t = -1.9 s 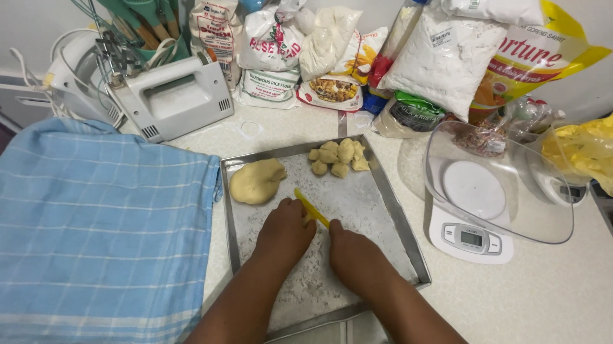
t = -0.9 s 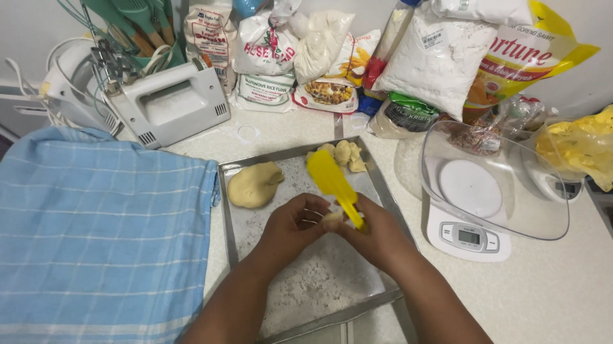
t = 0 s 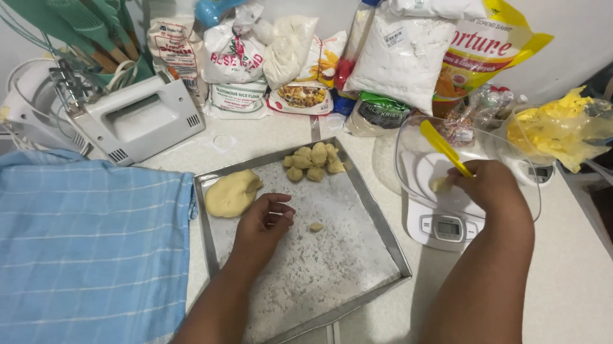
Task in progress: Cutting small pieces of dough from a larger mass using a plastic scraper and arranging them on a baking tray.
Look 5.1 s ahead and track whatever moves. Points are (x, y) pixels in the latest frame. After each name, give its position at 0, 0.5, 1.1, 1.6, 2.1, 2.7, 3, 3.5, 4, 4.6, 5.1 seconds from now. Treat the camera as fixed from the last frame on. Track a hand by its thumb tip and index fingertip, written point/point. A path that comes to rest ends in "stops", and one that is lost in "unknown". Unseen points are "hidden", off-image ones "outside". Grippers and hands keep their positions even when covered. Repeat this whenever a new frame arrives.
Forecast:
yellow plastic scraper: (443, 147) (520, 127) (499, 135) (471, 150) (438, 164) (311, 199) (285, 212) (324, 183) (296, 206) (286, 225) (446, 154)
small dough piece: (441, 184) (442, 184) (442, 184) (442, 184) (438, 184) (308, 218) (294, 216) (273, 214) (262, 199) (367, 187) (449, 178)
left hand: (290, 215)/(290, 199) (291, 217)/(293, 204) (295, 219)/(298, 211) (303, 229)/(310, 220) (301, 226)/(307, 218) (308, 224)/(309, 202) (302, 225)/(304, 216) (283, 210)/(287, 207) (259, 197)/(266, 185) (284, 216)/(286, 190) (286, 212)/(286, 196)
right hand: (451, 177)/(454, 176) (506, 156)/(507, 160) (497, 160)/(495, 161) (473, 171)/(475, 174) (443, 189)/(454, 179) (317, 232)/(315, 212) (304, 228)/(306, 219) (323, 222)/(324, 212) (315, 228)/(315, 221) (322, 223)/(300, 203) (447, 182)/(459, 176)

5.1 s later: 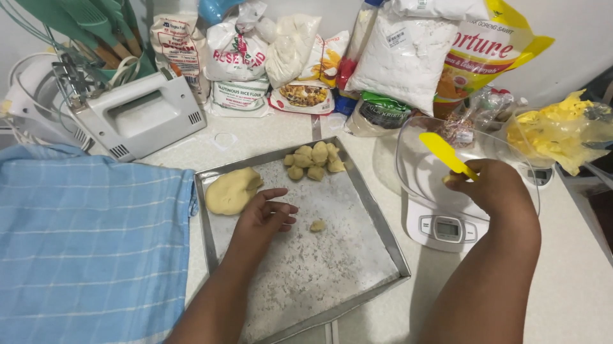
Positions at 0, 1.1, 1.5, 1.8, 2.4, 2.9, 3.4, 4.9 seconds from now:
yellow plastic scraper: (446, 155) (479, 144) (476, 145) (452, 155) (441, 137) (313, 171) (294, 219) (355, 210)
large dough mass: (231, 191) (231, 191) (231, 191) (231, 191) (231, 191) (231, 191) (231, 191) (260, 181)
small dough piece: (448, 179) (443, 185) (443, 185) (443, 185) (442, 160) (384, 171) (337, 180) (337, 180)
left hand: (286, 209)/(287, 193) (287, 210)/(290, 197) (289, 211)/(291, 199) (293, 216)/(295, 203) (275, 205)/(277, 193) (251, 201)/(246, 186) (237, 195)/(227, 179) (266, 173)/(266, 164)
right hand: (446, 182)/(459, 177) (476, 163)/(484, 175) (475, 163)/(480, 170) (457, 186)/(461, 178) (437, 159)/(452, 148) (335, 191)/(332, 176) (316, 238)/(309, 221) (346, 223)/(334, 207)

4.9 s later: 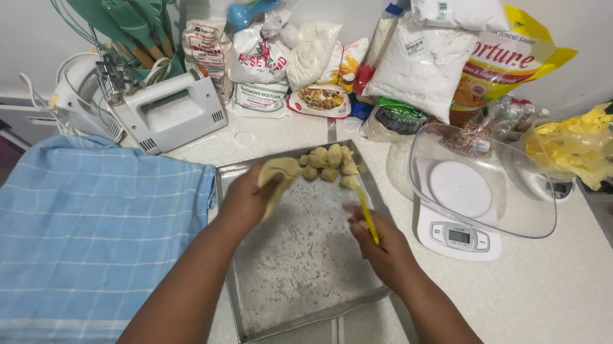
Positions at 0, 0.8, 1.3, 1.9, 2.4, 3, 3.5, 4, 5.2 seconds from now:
yellow plastic scraper: (366, 212) (384, 187) (314, 185) (321, 217) (327, 213) (311, 225) (301, 215) (315, 231) (361, 207)
large dough mass: (276, 180) (328, 230) (306, 220) (277, 235) (274, 236) (249, 248) (249, 247) (248, 247) (246, 189)
left hand: (282, 173)/(282, 164) (315, 244)/(320, 231) (286, 246)/(294, 209) (304, 233)/(301, 226) (296, 239)/(300, 230) (304, 235)/(300, 227) (300, 237)/(300, 230) (300, 232)/(297, 224) (283, 204)/(303, 178)
right hand: (356, 224)/(345, 209) (331, 210)/(339, 214) (313, 199)/(322, 188) (330, 243)/(337, 243) (347, 219)/(321, 232) (333, 264)/(331, 255) (311, 248)/(312, 239) (330, 269)/(330, 255) (361, 232)/(353, 240)

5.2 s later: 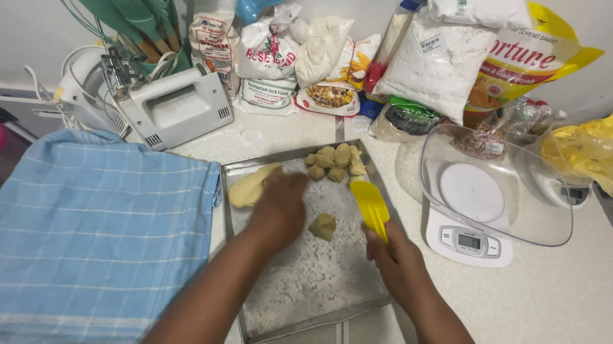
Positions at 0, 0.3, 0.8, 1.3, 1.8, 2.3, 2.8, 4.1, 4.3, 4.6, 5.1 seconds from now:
yellow plastic scraper: (371, 206) (360, 195) (375, 207) (359, 201) (341, 196) (354, 196) (332, 226) (325, 217) (334, 229) (345, 241) (319, 235)
small dough piece: (323, 226) (325, 221) (335, 224) (333, 228) (320, 229) (330, 222) (334, 218) stops
left hand: (291, 201)/(311, 175) (325, 232)/(328, 209) (338, 226)/(334, 217) (332, 234)/(329, 217) (314, 233)/(318, 224) (325, 235)/(319, 224) (325, 234)/(319, 229) (315, 241)/(318, 229) (324, 232)/(318, 224) (321, 232)/(313, 227) (312, 243)/(306, 235)
right hand: (370, 233)/(362, 240) (343, 237)/(347, 204) (333, 235)/(336, 216) (338, 248)/(337, 216) (332, 224)/(332, 215) (366, 226)/(365, 230) (356, 263)/(351, 249) (341, 246)/(340, 234) (356, 264)/(352, 244) (368, 275)/(364, 264) (338, 271)/(338, 259)

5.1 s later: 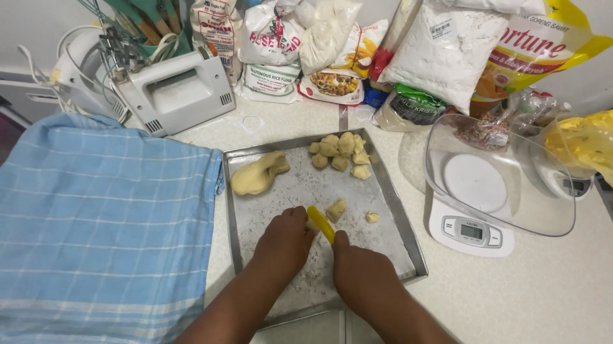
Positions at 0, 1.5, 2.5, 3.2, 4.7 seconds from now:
yellow plastic scraper: (321, 224) (331, 190) (548, 141) (546, 148) (325, 199)
small dough piece: (336, 209) (337, 210) (468, 187) (468, 187) hidden
small dough wedge: hidden (289, 184) (300, 206) hidden (313, 249)
left hand: (314, 232)/(307, 224) (292, 194)/(284, 182) (302, 200)/(296, 204) (300, 202)/(303, 196) (317, 216)/(325, 194)
right hand: (340, 260)/(339, 248) (348, 219)/(341, 201) (536, 166)/(529, 174) (534, 169)/(534, 184) (340, 211)/(336, 196)

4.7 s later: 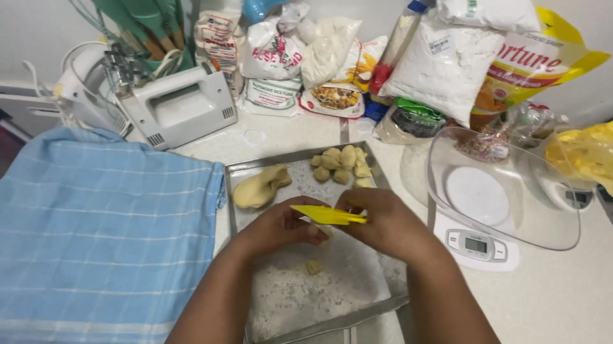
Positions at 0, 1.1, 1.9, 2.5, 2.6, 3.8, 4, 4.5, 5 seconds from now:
yellow plastic scraper: (328, 215) (321, 213) (295, 210) (364, 161) (357, 165) (506, 165) (513, 163) (505, 170) (503, 170)
small dough piece: hidden (289, 207) hidden hidden hidden (371, 170) stops
left hand: (319, 232)/(327, 209) (301, 219)/(301, 201) (310, 219)/(306, 196) (307, 207)/(306, 195) (304, 205)/(306, 194) (283, 198)/(290, 190) stops
right hand: (344, 227)/(339, 211) (353, 229)/(341, 216) (314, 227)/(305, 210) (378, 182)/(373, 169) (376, 187)/(372, 165) (508, 182)/(506, 187) (513, 182)/(507, 189) (507, 190)/(502, 197) (512, 195)/(499, 191)

